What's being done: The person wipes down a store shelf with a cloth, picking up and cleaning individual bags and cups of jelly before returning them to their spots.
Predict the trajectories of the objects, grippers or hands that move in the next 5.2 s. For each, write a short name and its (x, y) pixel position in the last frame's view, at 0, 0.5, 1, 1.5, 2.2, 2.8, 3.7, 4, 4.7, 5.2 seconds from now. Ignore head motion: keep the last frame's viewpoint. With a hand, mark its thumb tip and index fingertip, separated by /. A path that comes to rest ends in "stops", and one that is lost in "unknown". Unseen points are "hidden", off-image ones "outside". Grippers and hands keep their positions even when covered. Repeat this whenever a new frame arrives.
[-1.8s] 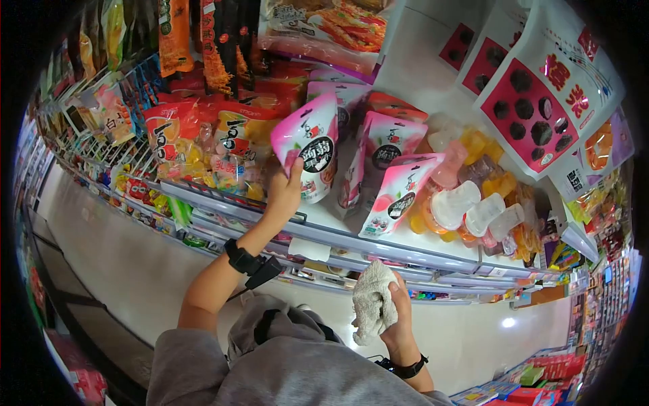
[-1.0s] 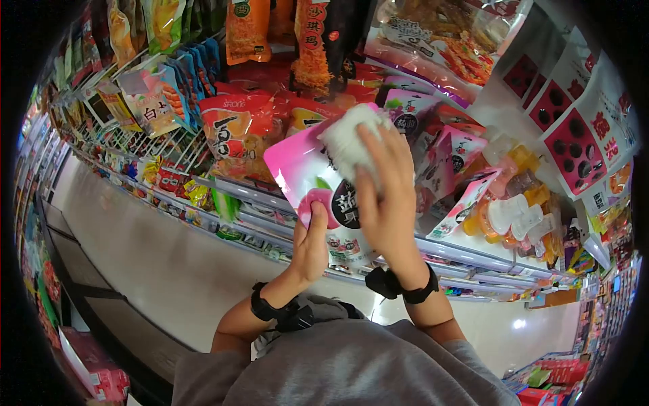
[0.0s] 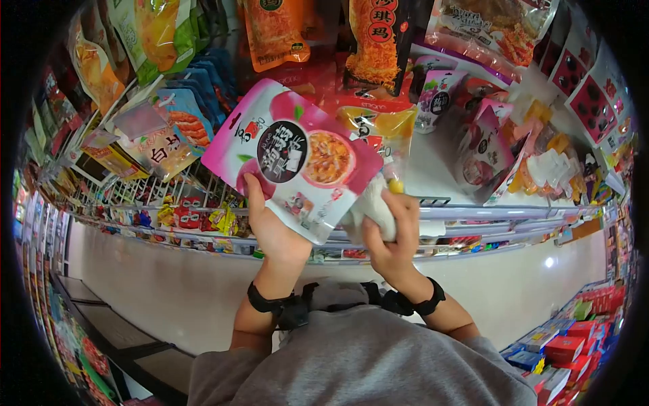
white cleaning cloth: (371, 210) (331, 259) (409, 233) (424, 252) (479, 244) (475, 250) (502, 269) (532, 228) (514, 206) (516, 228)
magenta and white passion fruit jelly pouch: (290, 157) (283, 172) (351, 182) (446, 163) (458, 113) (442, 111) (508, 138) stops
magenta and white passion fruit jelly pouch: (481, 150) (481, 150) (481, 150) (481, 150) (481, 150) (481, 150) (471, 147) (488, 173) (498, 211) (471, 207)
left hand: (251, 172)/(285, 148) (266, 182)/(289, 170) (319, 199)/(335, 183) (405, 190)/(406, 179) (434, 145)/(429, 135) (418, 135)/(396, 116) (468, 155)/(468, 171) (481, 186)/(476, 165) (489, 226)/(494, 199) (455, 220)/(464, 195)
right hand: (369, 220)/(382, 193) (331, 267)/(321, 244) (394, 228)/(409, 203) (433, 240)/(428, 224) (485, 242)/(479, 226) (481, 249)/(473, 232) (507, 266)/(500, 252) (530, 238)/(541, 221) (510, 233)/(521, 204) (510, 249)/(524, 232)

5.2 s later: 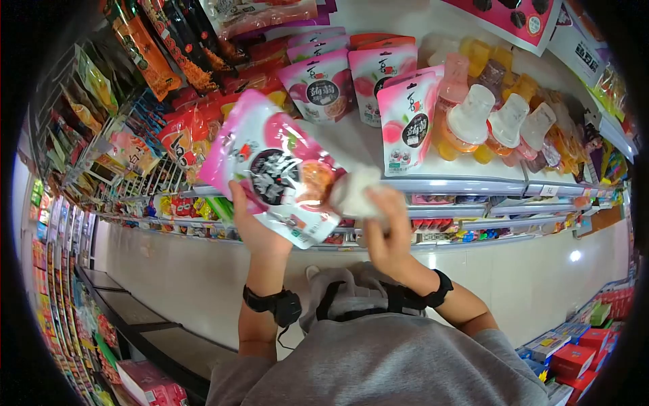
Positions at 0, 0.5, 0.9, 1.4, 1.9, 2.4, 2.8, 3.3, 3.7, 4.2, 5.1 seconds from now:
white cleaning cloth: (356, 193) (346, 206) (329, 240) (335, 243) (410, 246) (426, 235) (417, 222) (407, 242) (410, 250) (333, 197) (258, 238)
magenta and white passion fruit jelly pouch: (274, 170) (269, 174) (268, 165) (270, 172) (304, 106) (323, 109) (318, 104) stops
pink and white peach jelly pouch: (409, 124) (409, 124) (409, 124) (409, 124) (409, 124) (409, 124) (409, 124) (409, 121) (410, 126) (318, 142) (211, 195)
left hand: (230, 181)/(257, 159) (274, 186)/(285, 173) (266, 172)/(280, 162) (270, 175)/(277, 168) (311, 112)/(301, 103) (327, 110)/(318, 100) (304, 105)/(288, 86) (406, 147)/(387, 139) (395, 140)/(391, 134) (294, 170)/(309, 156) (201, 208)/(217, 191)
right hand: (362, 224)/(359, 198) (340, 222)/(354, 183) (330, 230)/(330, 205) (332, 224)/(332, 211) (414, 245)/(414, 228) (430, 236)/(431, 219) (421, 224)/(421, 206) (411, 248)/(411, 228) (415, 257)/(415, 237) (352, 223)/(339, 191) (267, 248)/(255, 219)

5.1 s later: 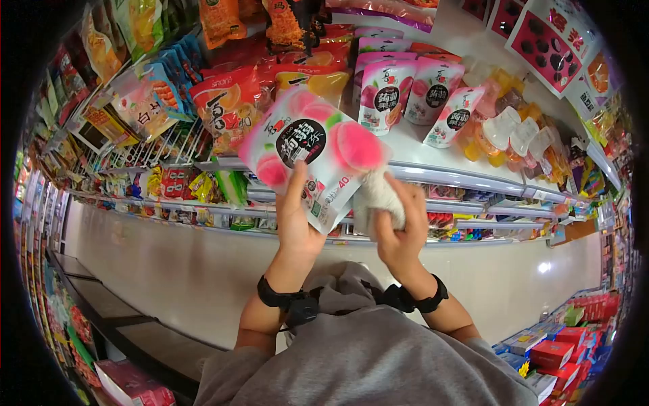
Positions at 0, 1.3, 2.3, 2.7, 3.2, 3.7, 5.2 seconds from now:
white cleaning cloth: (376, 201) (382, 276) (477, 192) (470, 190) (465, 185) (456, 179) (447, 164)
pink and white peach jelly pouch: (312, 152) (357, 144) (445, 141) (456, 135) (449, 122) (415, 113) (415, 113)
left hand: (303, 165)/(316, 149) (372, 178)/(367, 163) (443, 156)/(434, 145) (454, 151)/(441, 119) (436, 129)/(421, 100) (433, 151)/(420, 123) (392, 157)/(388, 150)
right hand: (378, 213)/(385, 179) (388, 270)/(376, 258) (482, 181)/(473, 177) (475, 177)/(466, 175) (470, 171)/(470, 156) (461, 156)/(467, 147) (443, 180)/(447, 160)

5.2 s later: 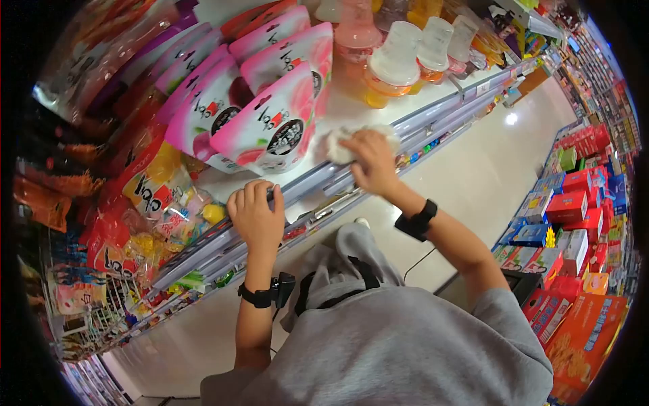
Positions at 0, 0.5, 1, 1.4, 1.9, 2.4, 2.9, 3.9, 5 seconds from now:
white cleaning cloth: (350, 144) (289, 182) (344, 147) (286, 184) (290, 182) (292, 175) (123, 196) (165, 179) (187, 206)
left hand: (279, 189)/(270, 185) (225, 230)/(208, 217) (225, 226)/(203, 217) (220, 230)/(193, 219) (154, 196)/(123, 202) (155, 192)/(124, 197) (173, 210)/(144, 193) (162, 212)/(137, 199) (163, 217)/(134, 200)
right hand: (357, 164)/(346, 141) (303, 197)/(281, 180) (359, 153)/(349, 139) (293, 194)/(280, 180) (296, 196)/(282, 177) (304, 193)/(297, 168) (138, 205)/(115, 197) (179, 206)/(155, 187) (199, 234)/(177, 225)

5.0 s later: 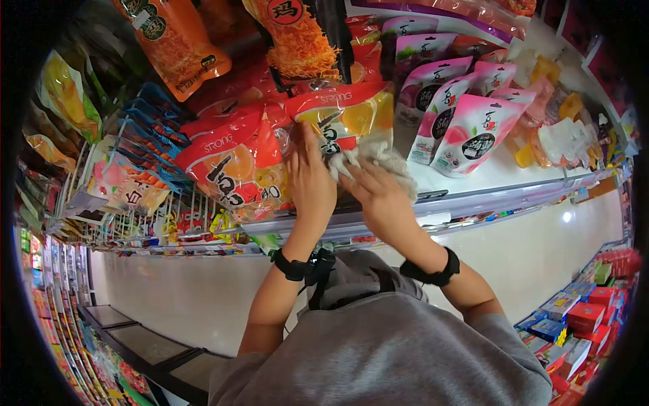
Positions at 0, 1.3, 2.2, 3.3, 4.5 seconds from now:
white cleaning cloth: (373, 164) (381, 189) (276, 237) (235, 183) (299, 225)
left hand: (322, 160)/(306, 123) (323, 166)/(324, 126) (247, 214)/(203, 203) (257, 211)/(214, 176) (242, 219)/(206, 183)
right hand: (366, 198)/(349, 176) (388, 231)/(370, 218) (302, 258)/(271, 257) (249, 203)/(222, 184) (308, 242)/(286, 236)

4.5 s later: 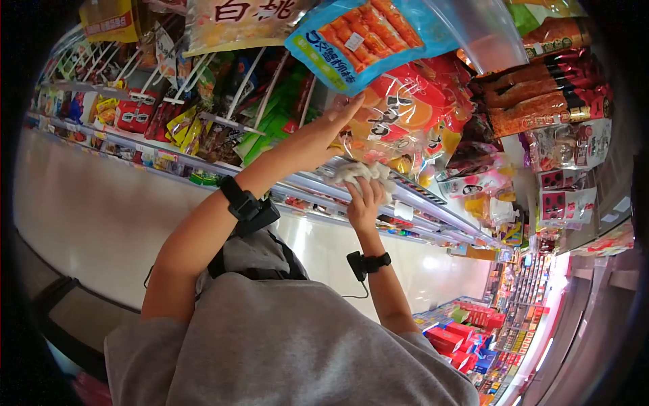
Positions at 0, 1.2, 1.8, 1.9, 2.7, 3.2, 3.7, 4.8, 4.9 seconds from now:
white cleaning cloth: (363, 178) (379, 181) (452, 218) (461, 219) (470, 218) (455, 211) (467, 220) (454, 210) (450, 209)
left hand: (342, 147)/(359, 93) (356, 157)/(373, 117) (441, 211)/(454, 201) (439, 209)/(451, 199) (435, 210)/(447, 198) stops
right hand: (356, 194)/(347, 182) (369, 207)/(366, 187) (445, 228)/(449, 219) (452, 230)/(458, 221) (469, 224)/(471, 219) (445, 216)/(454, 209) (456, 225)/(467, 218) (444, 216)/(455, 208) (437, 213)/(449, 204)

